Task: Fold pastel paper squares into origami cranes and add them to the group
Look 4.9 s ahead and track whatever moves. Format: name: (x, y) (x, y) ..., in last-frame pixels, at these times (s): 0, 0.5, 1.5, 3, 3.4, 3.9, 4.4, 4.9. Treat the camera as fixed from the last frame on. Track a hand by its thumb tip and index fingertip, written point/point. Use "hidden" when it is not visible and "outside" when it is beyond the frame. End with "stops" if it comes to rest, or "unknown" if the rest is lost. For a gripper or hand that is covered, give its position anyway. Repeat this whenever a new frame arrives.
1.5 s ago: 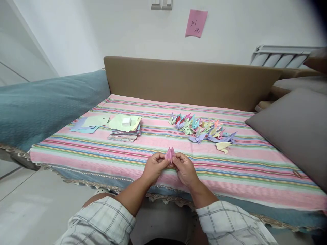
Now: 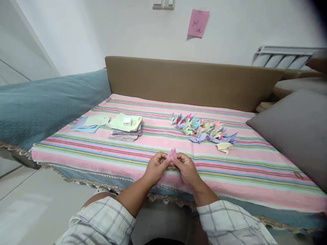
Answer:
pink origami crane: (172, 155) (170, 157) (171, 161) (170, 164) (169, 163) (168, 162) (167, 159) (166, 159)
left hand: (172, 159)/(169, 160) (172, 160)/(168, 160) (173, 165)/(169, 165) (173, 166)/(173, 167) (173, 165)/(172, 165) (173, 163)/(172, 161) (171, 159)/(168, 161) (171, 159)/(169, 161)

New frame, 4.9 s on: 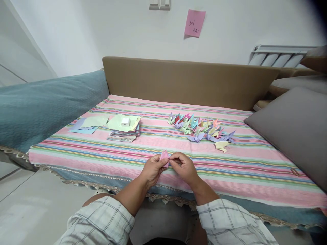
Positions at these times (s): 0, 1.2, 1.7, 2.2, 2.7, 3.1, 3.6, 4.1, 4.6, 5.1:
pink origami crane: (165, 159) (166, 159) (165, 159) (161, 157) (163, 160) (163, 162) (170, 154) (169, 154) (169, 153) (168, 157)
right hand: (170, 161)/(170, 160) (171, 159)/(171, 161) (170, 159)/(171, 163) (163, 166)/(164, 165) (163, 166)/(165, 172) (167, 160)/(167, 169) (168, 160)/(168, 164) (170, 158)/(171, 161) (170, 158)/(171, 158) (167, 160)/(168, 157)

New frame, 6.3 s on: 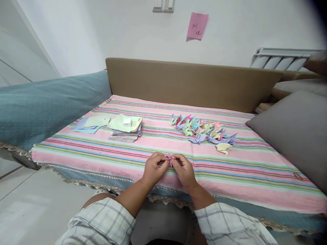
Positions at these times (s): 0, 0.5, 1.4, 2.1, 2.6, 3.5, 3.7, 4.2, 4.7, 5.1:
left hand: (168, 161)/(169, 161) (168, 159)/(168, 161) (167, 157)/(168, 157) (168, 156)/(166, 162) (169, 159)/(169, 167) (163, 152)/(168, 165) (163, 151)/(167, 164) stops
right hand: (172, 160)/(171, 158) (176, 156)/(174, 160) (171, 158)/(171, 157) (171, 159)/(169, 160) (173, 157)/(171, 165) (170, 154)/(167, 162) (170, 153)/(168, 162) (171, 152)/(170, 160) (172, 152)/(170, 160) (176, 149)/(173, 157)

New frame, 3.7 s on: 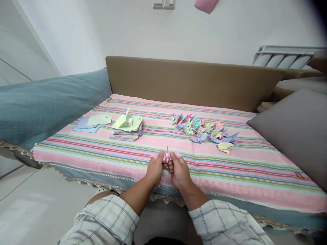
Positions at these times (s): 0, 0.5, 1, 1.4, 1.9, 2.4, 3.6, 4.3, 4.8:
pink origami crane: (167, 157) (168, 156) (168, 157) (168, 155) (169, 154) (169, 154) (211, 136) (213, 141) (213, 141)
left hand: (164, 150)/(169, 164) (163, 149)/(166, 158) (163, 149)/(165, 159) (163, 149)/(165, 158) (162, 148)/(162, 154) (159, 147)/(158, 155) (162, 150)/(165, 155) (166, 152)/(167, 159) (167, 153)/(167, 160)
right hand: (172, 152)/(169, 162) (173, 151)/(171, 160) (173, 151)/(171, 159) (178, 148)/(174, 156) (180, 148)/(178, 154) (182, 147)/(181, 153) (216, 139)/(215, 139) (218, 143)/(217, 147) (215, 142)/(218, 145)

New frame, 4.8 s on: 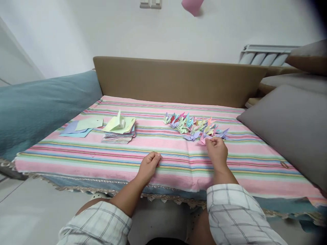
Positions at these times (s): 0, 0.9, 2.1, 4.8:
pale green paper square: (119, 125) (117, 126) (99, 107) (167, 157)
left hand: (160, 154)/(160, 161) (111, 127)/(107, 127) (91, 106)/(95, 114) (157, 174)/(156, 157)
right hand: (206, 139)/(210, 142) (178, 149)/(180, 151) (174, 151)/(176, 153) (185, 182)/(179, 185)

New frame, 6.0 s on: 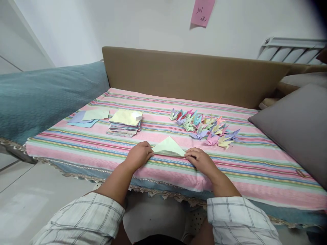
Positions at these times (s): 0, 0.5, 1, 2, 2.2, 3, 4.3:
left hand: (153, 153)/(153, 155) (154, 149)/(149, 153) (155, 149)/(154, 140) (177, 176)/(176, 156) (177, 175)/(176, 156) (161, 165)/(162, 153) (151, 152)/(153, 150)
right hand: (187, 156)/(183, 157) (185, 153)/(186, 158) (184, 154)/(188, 155) (188, 159)/(181, 156) (194, 157)/(189, 156) (184, 161)/(176, 157) (185, 156)/(183, 150)

